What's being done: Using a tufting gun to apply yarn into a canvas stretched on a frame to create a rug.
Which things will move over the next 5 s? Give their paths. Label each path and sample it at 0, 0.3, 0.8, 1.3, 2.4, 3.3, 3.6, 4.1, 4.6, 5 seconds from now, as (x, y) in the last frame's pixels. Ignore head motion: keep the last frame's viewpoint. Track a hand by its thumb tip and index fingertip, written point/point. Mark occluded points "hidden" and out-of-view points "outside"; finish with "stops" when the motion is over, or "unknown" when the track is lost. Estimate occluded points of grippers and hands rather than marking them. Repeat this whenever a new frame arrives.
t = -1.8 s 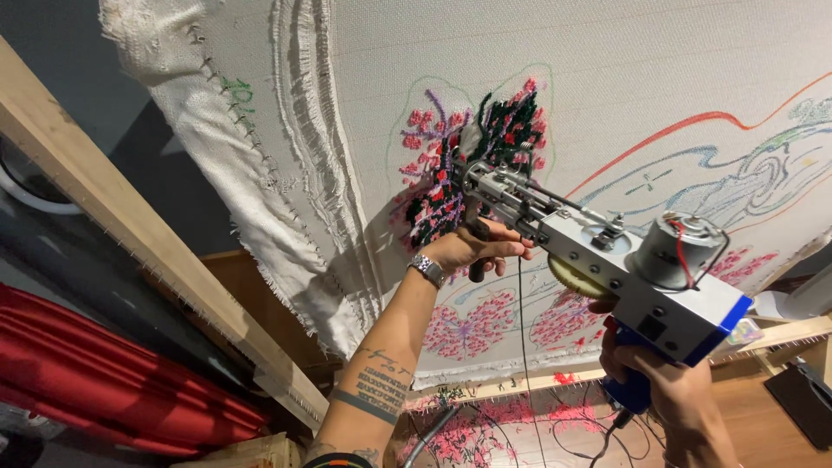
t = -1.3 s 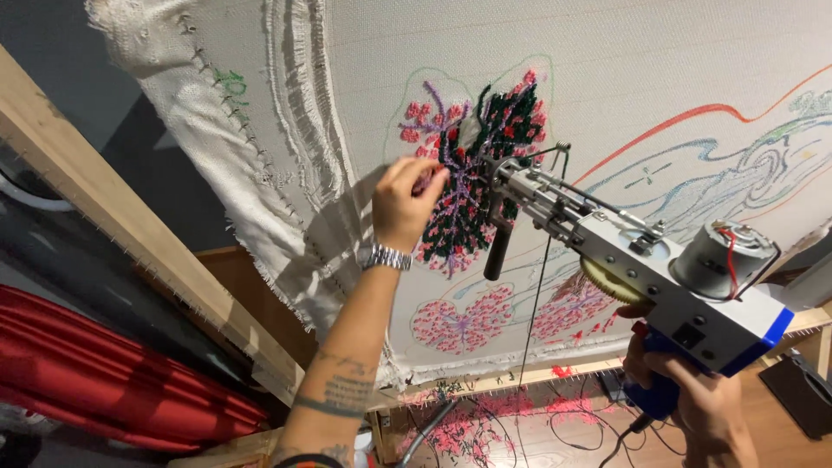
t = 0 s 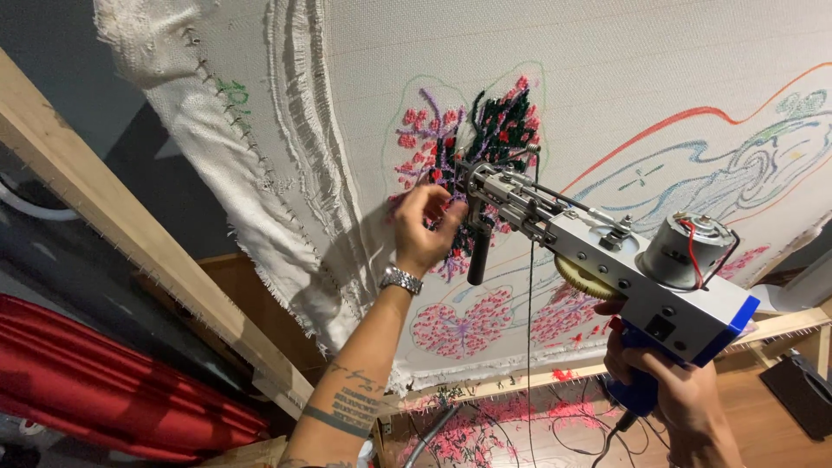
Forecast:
silver and blue tufting gun: (624, 266) (595, 255) (586, 247) (531, 232) (547, 241) (615, 253) (627, 254) (606, 248) (593, 237) (539, 241)
left hand: (460, 202)/(448, 197) (500, 234)/(498, 224) (498, 225)/(497, 237) (473, 214)/(474, 220) (476, 206)/(467, 211) (527, 239)/(526, 237) (525, 233)/(530, 234) (516, 243)/(513, 246) (510, 235)/(504, 239) (484, 224)/(481, 232)
right hand: (622, 354)/(610, 313) (603, 343)/(597, 308) (588, 335)/(580, 302) (541, 312)/(539, 288) (541, 315)/(535, 297) (615, 346)/(601, 301) (625, 346)/(612, 300) (604, 337)/(594, 298) (591, 324)/(581, 287) (550, 323)/(558, 293)

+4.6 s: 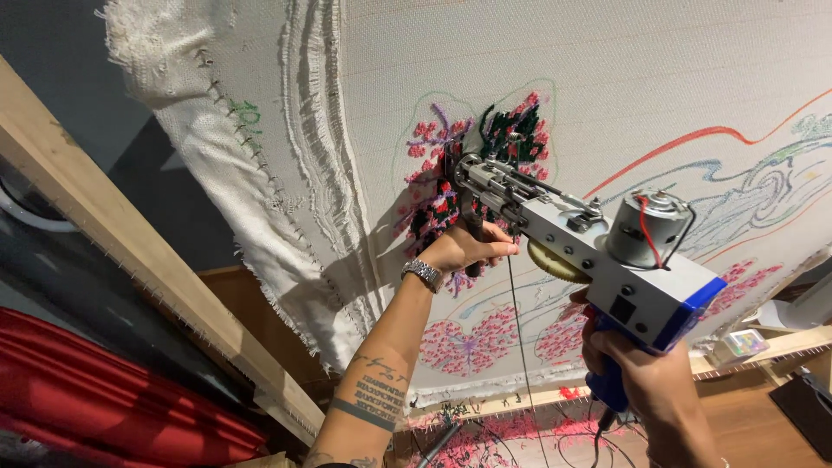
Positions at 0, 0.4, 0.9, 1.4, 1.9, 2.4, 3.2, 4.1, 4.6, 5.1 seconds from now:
silver and blue tufting gun: (595, 254) (543, 256) (550, 256) (571, 253) (641, 270) (638, 281) (607, 273) (606, 267) (604, 266) (610, 275)
left hand: (514, 249)/(508, 253) (489, 237)/(486, 246) (489, 232)/(480, 235) (494, 225)/(494, 221) (531, 252)/(541, 246) (530, 272)/(542, 265) (519, 273)/(525, 276) (515, 269)/(522, 267) stops
right hand: (592, 340)/(582, 303) (552, 337)/(559, 308) (548, 337)/(543, 312) (568, 344)/(565, 311) (647, 371)/(631, 325) (650, 381)/(634, 334) (619, 370)/(603, 327) (622, 362)/(607, 322) (618, 358)/(604, 319) (626, 375)/(608, 327)

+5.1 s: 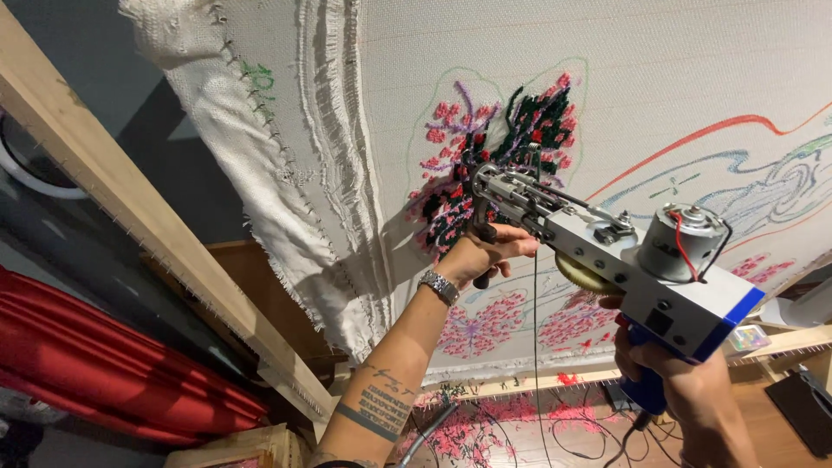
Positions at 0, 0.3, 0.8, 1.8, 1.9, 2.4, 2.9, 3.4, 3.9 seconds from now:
silver and blue tufting gun: (624, 257) (619, 264) (600, 248) (536, 222) (542, 236) (527, 251) (528, 253) (526, 256) (521, 256)
left hand: (531, 246)/(533, 244) (529, 249)/(530, 246) (519, 232)/(521, 231) (456, 204)/(445, 206) (456, 203)/(443, 207) (458, 207)/(452, 215) (450, 210)/(436, 208) (446, 211)/(432, 215) (439, 210)/(428, 213)
right hand: (635, 355)/(618, 309) (630, 366)/(614, 315) (609, 345)/(598, 301) (572, 285)/(584, 242) (580, 294)/(589, 258) (601, 324)/(590, 256) (607, 327)/(580, 250) (602, 328)/(579, 258) (593, 328)/(573, 260)

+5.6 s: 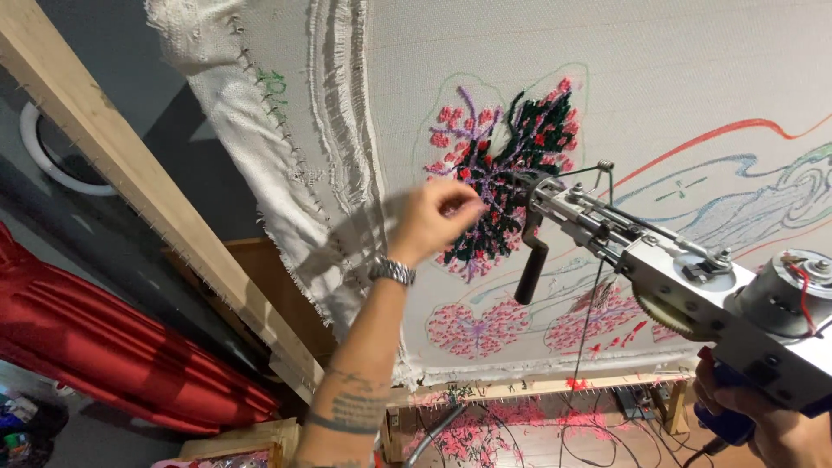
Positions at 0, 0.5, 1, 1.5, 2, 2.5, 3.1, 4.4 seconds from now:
silver and blue tufting gun: hidden (693, 306) (676, 306) (655, 282) (652, 277) (659, 278) (657, 276) (573, 239)
left hand: (487, 212)/(483, 202) (465, 165)/(452, 151) (442, 157)/(438, 156) (454, 159)/(449, 156) (493, 236)/(488, 232) (540, 274)/(555, 280) (545, 278)/(549, 287) (510, 212)/(509, 210)

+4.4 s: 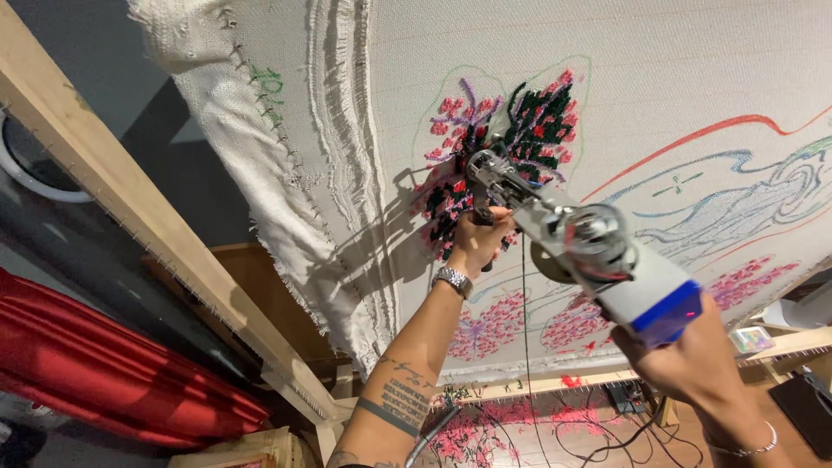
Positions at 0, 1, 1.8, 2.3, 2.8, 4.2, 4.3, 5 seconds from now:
silver and blue tufting gun: (582, 247) (543, 254) (539, 251) (533, 255) (530, 256) (690, 274) (701, 275) (697, 310)
left hand: (514, 216)/(512, 215) (470, 205)/(460, 210) (478, 201)/(465, 216) (443, 203)/(449, 205) (441, 200)/(449, 203) (526, 243)/(526, 228) (485, 186)/(480, 168) (456, 152)/(452, 147)
right hand: (616, 325)/(623, 282) (601, 327)/(592, 256) (592, 324)/(589, 260) (597, 322)/(585, 250) (591, 319)/(584, 259) unknown

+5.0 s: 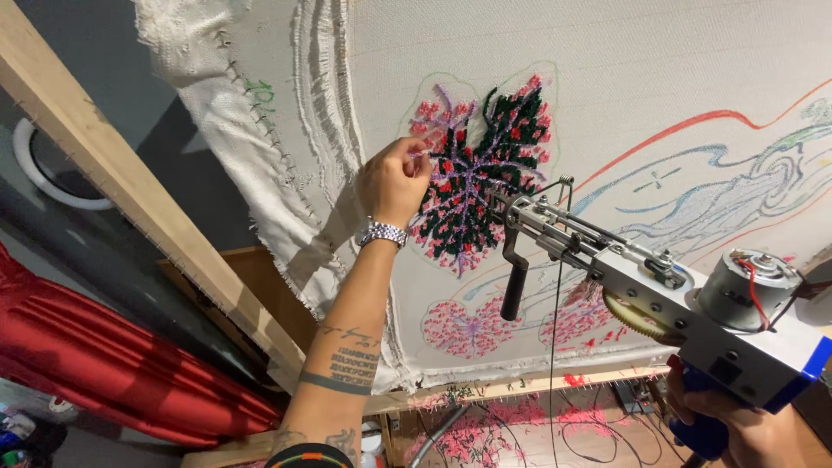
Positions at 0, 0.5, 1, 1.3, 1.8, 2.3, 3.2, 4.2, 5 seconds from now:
silver and blue tufting gun: (666, 299) (668, 305) (672, 311) (679, 316) (650, 298) (646, 301) (599, 244) (588, 238) (540, 226)
left hand: (427, 157)/(423, 152) (435, 157)/(426, 155) (440, 158)/(424, 154) (432, 158)/(425, 160) (536, 291)/(538, 284) (539, 292)/(550, 297) (506, 230)/(504, 229) (498, 223)/(497, 218) (476, 198)/(481, 205)
right hand: (693, 400)/(696, 358) (681, 415)/(686, 378) (695, 421)/(694, 387) (710, 428)/(705, 390) (728, 388)/(708, 391) (699, 400)/(668, 369) (611, 333)/(600, 294) (589, 321)/(589, 278) (523, 285)/(521, 266)

